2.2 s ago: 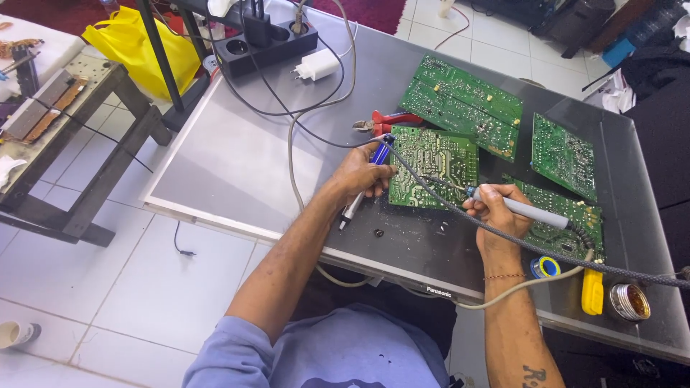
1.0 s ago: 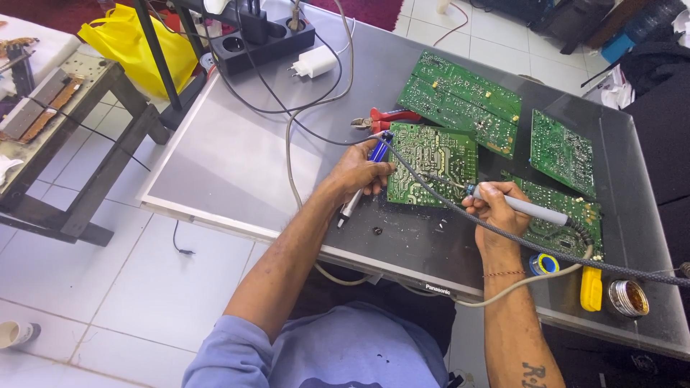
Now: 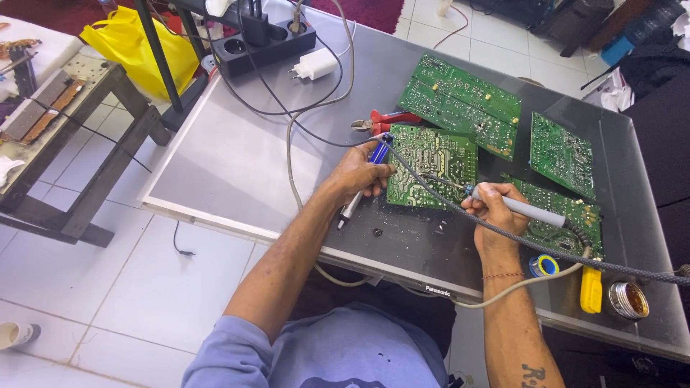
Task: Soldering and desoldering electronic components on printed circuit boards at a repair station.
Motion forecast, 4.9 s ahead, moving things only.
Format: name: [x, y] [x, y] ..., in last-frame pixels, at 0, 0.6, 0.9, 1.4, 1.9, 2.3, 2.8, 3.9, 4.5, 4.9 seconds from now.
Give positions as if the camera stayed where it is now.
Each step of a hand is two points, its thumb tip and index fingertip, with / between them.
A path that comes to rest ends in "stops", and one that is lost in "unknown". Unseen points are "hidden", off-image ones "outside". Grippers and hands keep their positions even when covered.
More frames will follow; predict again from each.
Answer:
grey soldering iron: [515, 206] [516, 207] [518, 207] [516, 208] [516, 207] [517, 208] [517, 208] [510, 221] stops
right hand: [483, 184]/[483, 189] [483, 185]/[483, 189] [484, 186]/[485, 189] [483, 186]/[483, 190] [483, 186]/[483, 190] [484, 186]/[484, 190] [484, 186]/[484, 190] [472, 196]/[474, 198] [477, 190]/[479, 191] [478, 191]/[480, 191]

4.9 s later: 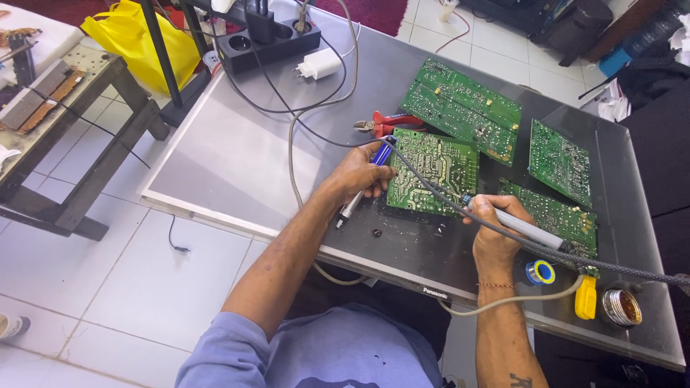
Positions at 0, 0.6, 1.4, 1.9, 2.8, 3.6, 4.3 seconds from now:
grey soldering iron: [512, 222] [507, 225] [511, 224] [512, 222] [520, 204] stops

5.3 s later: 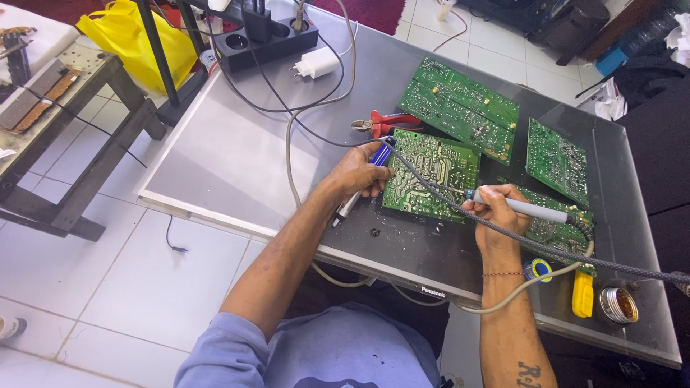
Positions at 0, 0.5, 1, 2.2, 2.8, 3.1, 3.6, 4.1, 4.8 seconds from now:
grey soldering iron: [516, 206] [510, 220] [491, 238] [512, 215] stops
right hand: [483, 188]/[485, 193] [479, 194]/[478, 199] [460, 207]/[463, 210] [479, 191]/[480, 198] stops

